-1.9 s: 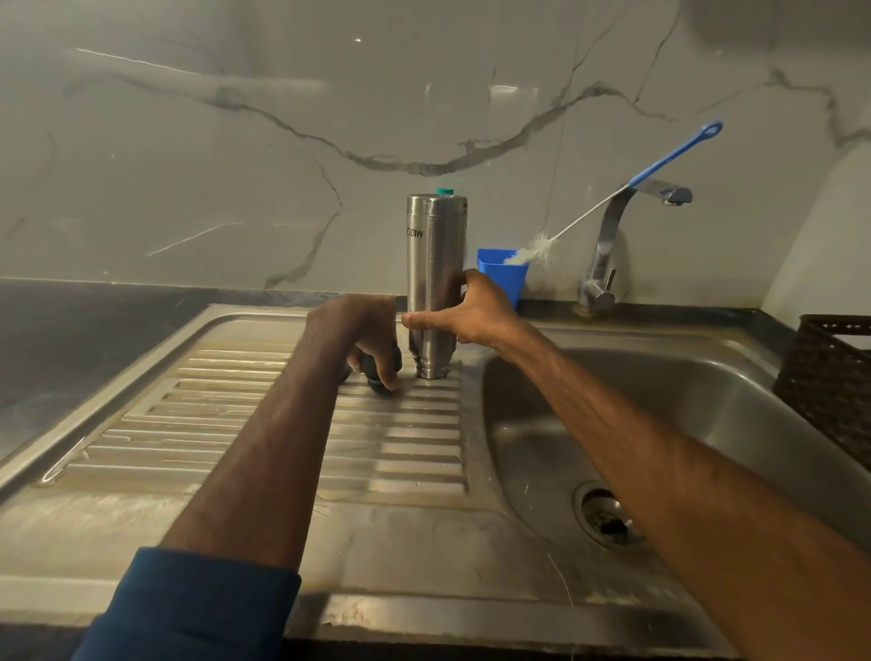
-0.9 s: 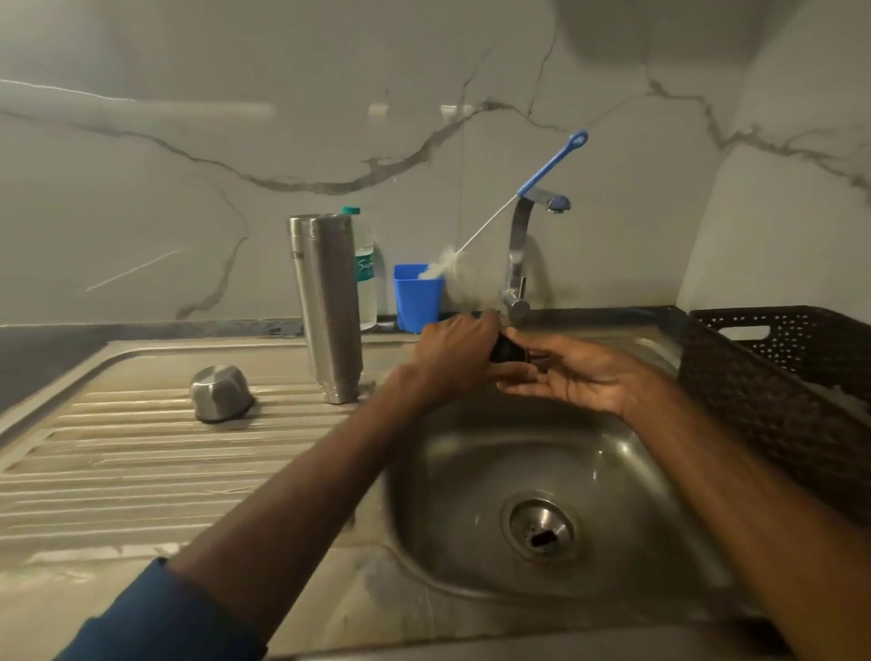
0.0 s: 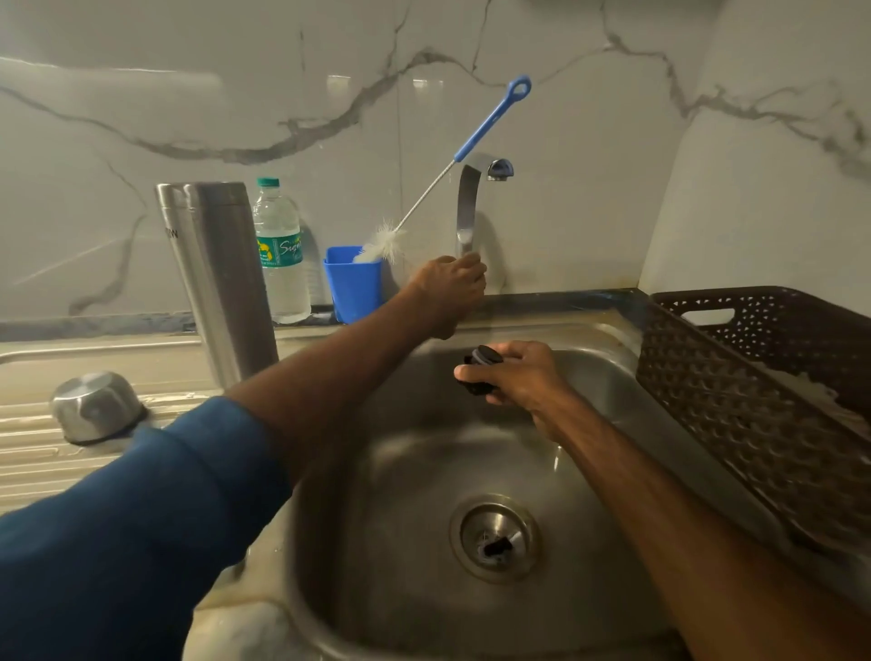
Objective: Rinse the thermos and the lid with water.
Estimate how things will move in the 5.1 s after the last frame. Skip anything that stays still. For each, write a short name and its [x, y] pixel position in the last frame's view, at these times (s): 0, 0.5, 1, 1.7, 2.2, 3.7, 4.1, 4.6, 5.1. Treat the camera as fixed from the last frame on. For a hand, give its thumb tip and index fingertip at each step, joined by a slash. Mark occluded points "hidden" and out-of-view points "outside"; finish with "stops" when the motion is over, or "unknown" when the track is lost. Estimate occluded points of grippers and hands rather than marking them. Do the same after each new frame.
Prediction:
black thermos stopper: [480, 369] [475, 382] [479, 380] [462, 367] [480, 367] [487, 374] [484, 389] [489, 379] [476, 377]
left hand: [449, 322]/[480, 275] [442, 329]/[473, 275] [470, 403]/[462, 380] [459, 374]/[472, 377] [471, 382]/[485, 388] [457, 372]/[483, 376] [457, 380]/[477, 386] [457, 386]/[478, 387] [448, 382]/[460, 359]
right hand: [456, 370]/[478, 353] [452, 386]/[468, 373] [463, 381]/[475, 367] [470, 363]/[477, 355] [478, 353]/[486, 363] [469, 389]/[481, 364] [468, 394]/[475, 382] [478, 391]/[481, 372] [477, 405]/[481, 371]

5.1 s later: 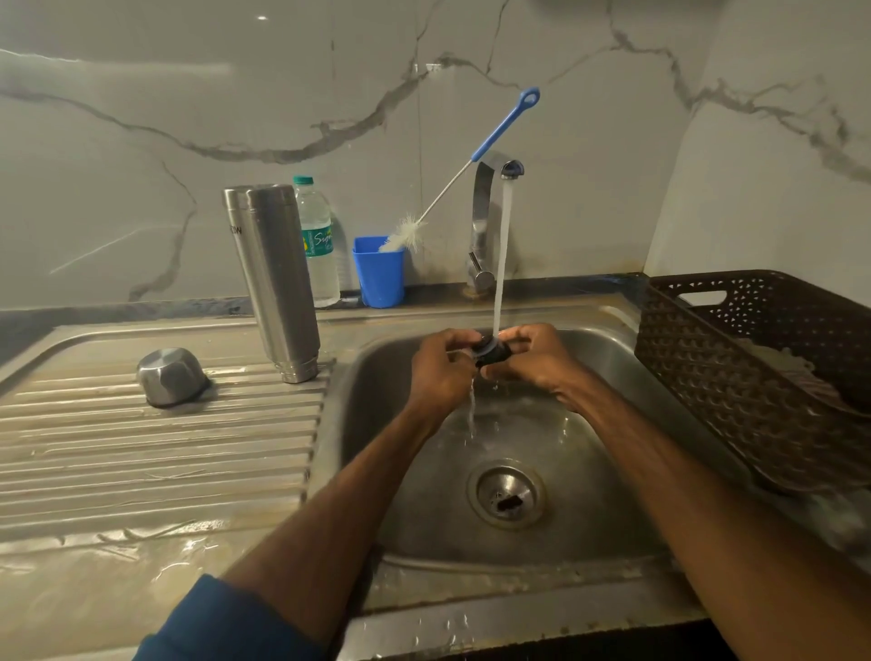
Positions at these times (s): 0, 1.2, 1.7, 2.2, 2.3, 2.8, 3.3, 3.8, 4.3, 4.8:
black thermos stopper: [490, 353] [492, 340] [495, 357] [500, 359] [499, 356] [501, 359] [492, 350] [499, 346] [492, 355] [508, 336]
left hand: [465, 357]/[476, 337] [473, 362]/[486, 367] [475, 359]/[484, 359] [481, 357]/[482, 346] [480, 355]/[490, 351] [482, 362]/[485, 351] [477, 362]/[494, 335] [485, 357]/[491, 326] [479, 372]/[487, 378] [473, 378]/[480, 383]
right hand: [491, 377]/[494, 348] [487, 364]/[498, 327] [486, 381]/[489, 356] [489, 372]/[493, 357] [489, 373]/[494, 354] [489, 368]/[498, 344] [490, 351]/[488, 354] [504, 333]/[492, 341] [485, 364]/[495, 353] [488, 360]/[504, 332]

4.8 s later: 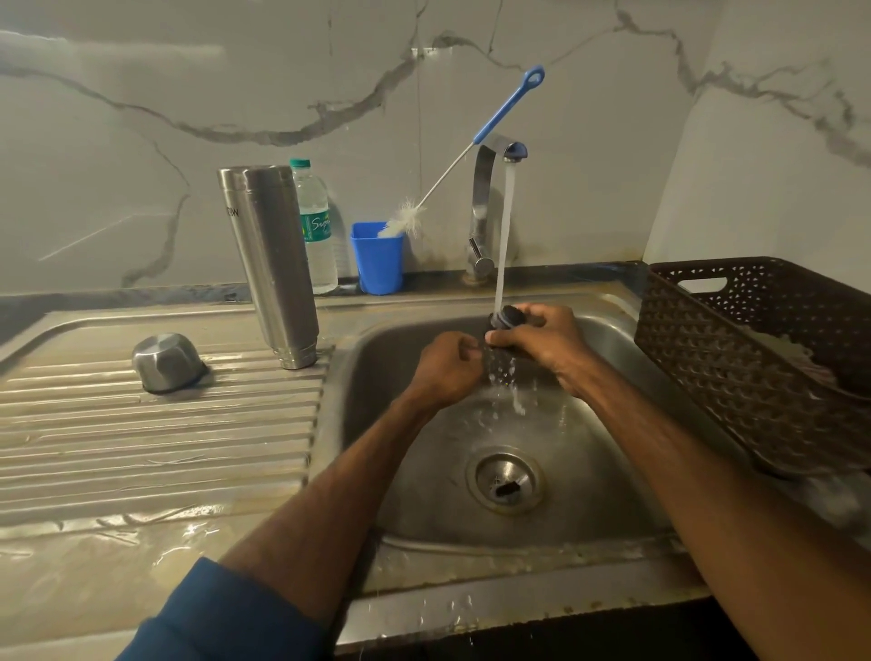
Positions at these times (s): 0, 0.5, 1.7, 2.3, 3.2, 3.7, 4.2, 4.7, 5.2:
black thermos stopper: [508, 323] [499, 337] [492, 332] [492, 335] [497, 329] [502, 340] [498, 334] [499, 320] [500, 325]
left hand: [472, 365]/[479, 370] [463, 341]/[481, 363] [491, 346]/[479, 322] [485, 346]/[474, 322] [487, 338]/[476, 328] [478, 341]/[486, 318] [474, 338]/[474, 304] [470, 328]/[471, 305] [470, 329]/[472, 309]
right hand: [488, 347]/[503, 320] [488, 354]/[492, 330] [497, 344]/[489, 331] [499, 348]/[486, 330] [502, 343]/[494, 326] [492, 364]/[502, 325] [483, 355]/[502, 314] [485, 348]/[506, 307] [485, 346]/[507, 309]

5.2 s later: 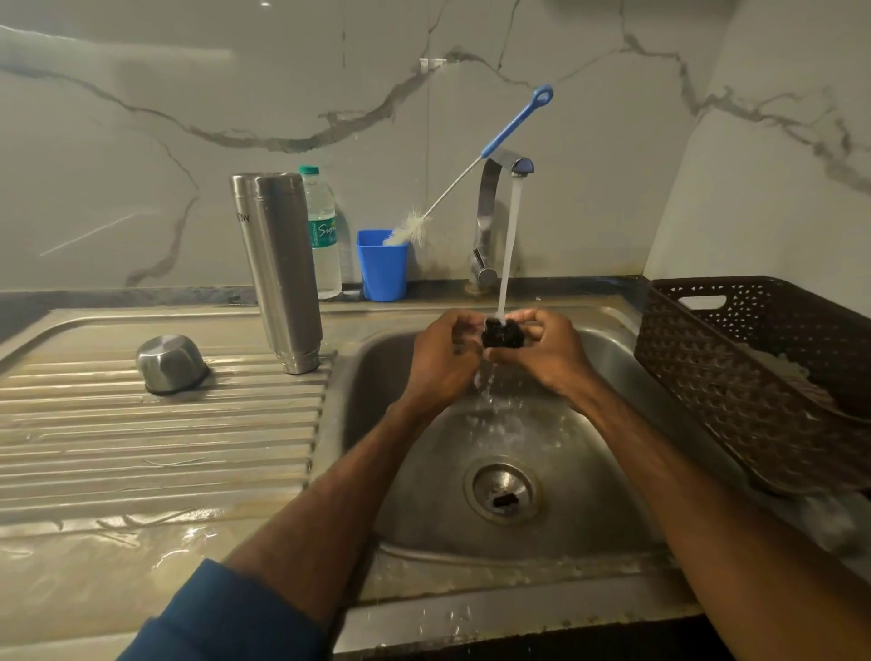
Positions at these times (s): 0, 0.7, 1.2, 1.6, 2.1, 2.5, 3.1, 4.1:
black thermos stopper: [502, 335] [477, 370] [468, 376] [483, 351] [488, 346] [495, 338] [500, 337] [463, 339]
left hand: [473, 339]/[476, 319] [478, 333]/[471, 353] [461, 337]/[456, 353] [474, 279]/[470, 271] [486, 282]/[492, 272] [455, 321]/[466, 299] [434, 360]/[448, 332] [437, 348]/[433, 333]
right hand: [487, 356]/[510, 320] [474, 375]/[471, 373] [466, 393]/[464, 370] [470, 370]/[479, 334] [473, 363]/[485, 330] [476, 338]/[489, 326] [473, 352]/[491, 330] [438, 362]/[457, 329]

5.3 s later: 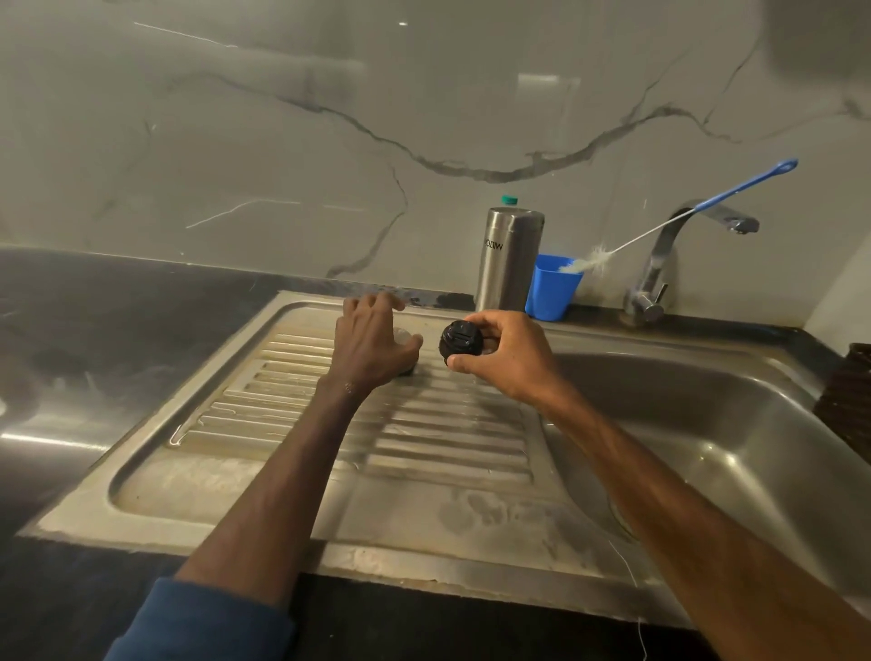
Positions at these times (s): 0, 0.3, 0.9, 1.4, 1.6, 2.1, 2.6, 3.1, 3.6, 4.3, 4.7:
black thermos stopper: [461, 341] [456, 338] [439, 339] [438, 345] [436, 345] [429, 346] stops
steel thermos cup lid: [404, 346] [401, 343] [400, 345] [400, 343] [398, 330] [571, 340] [691, 381] [669, 390] [672, 390] stops
left hand: [418, 337]/[399, 309] [422, 352]/[393, 318] [414, 357]/[386, 328] [409, 353]/[385, 329] [413, 336]/[381, 314] [586, 366]/[551, 316] [634, 338]/[668, 302] [645, 307]/[681, 283] [618, 317]/[651, 280] [625, 405]/[624, 376] [645, 410]/[635, 372]
right hand: [449, 363]/[463, 319] [439, 347]/[461, 318] [419, 346]/[444, 337] [425, 356]/[448, 331] [429, 346]/[438, 338] [568, 318]/[538, 343] [660, 395]/[677, 369] [642, 408]/[660, 378] [644, 411]/[660, 383] [637, 400]/[654, 378] [642, 392]/[659, 366]

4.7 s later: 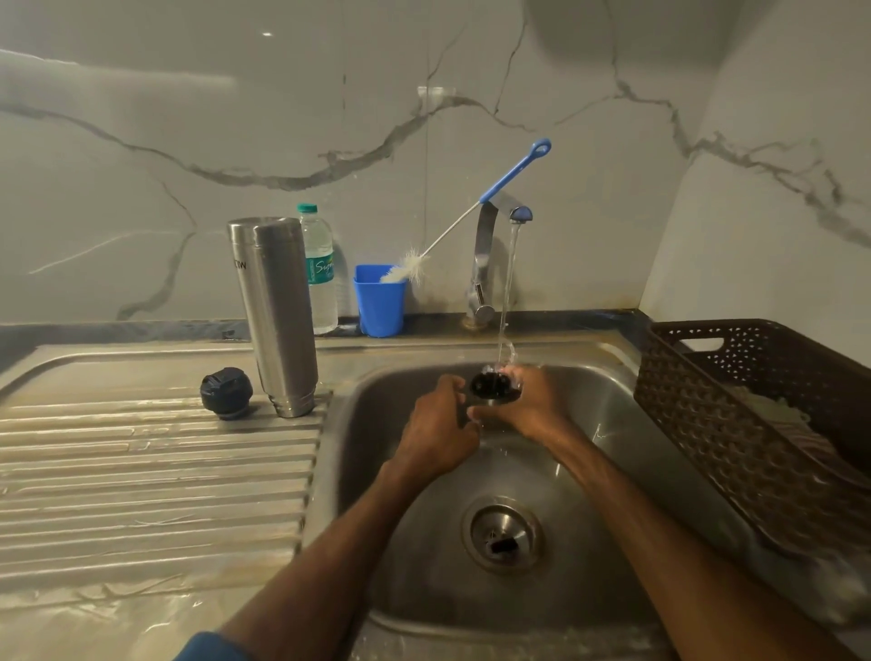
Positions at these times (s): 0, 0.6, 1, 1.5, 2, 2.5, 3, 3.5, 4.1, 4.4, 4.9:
steel thermos cup lid: [494, 391] [485, 372] [488, 371] [493, 364] [493, 362] [483, 361] [489, 363] [488, 357] [497, 367] [486, 361] [497, 358]
left hand: [475, 424]/[464, 382] [499, 385]/[488, 364] [499, 393]/[489, 367] [485, 406]/[490, 387] [470, 388]/[481, 392] [486, 361]/[488, 358] [499, 371]/[488, 348] [495, 364]/[482, 330] [505, 388]/[500, 339] [499, 381]/[486, 339] [488, 391]/[481, 359]
right hand: [468, 405]/[485, 373] [489, 359]/[490, 379] [482, 371]/[482, 382] [491, 381]/[483, 378] [493, 373]/[488, 371] [494, 363]/[487, 361] [508, 373]/[494, 365] [488, 354]/[480, 360] [501, 341]/[487, 355] [492, 352]/[484, 349] [476, 368]/[499, 334]

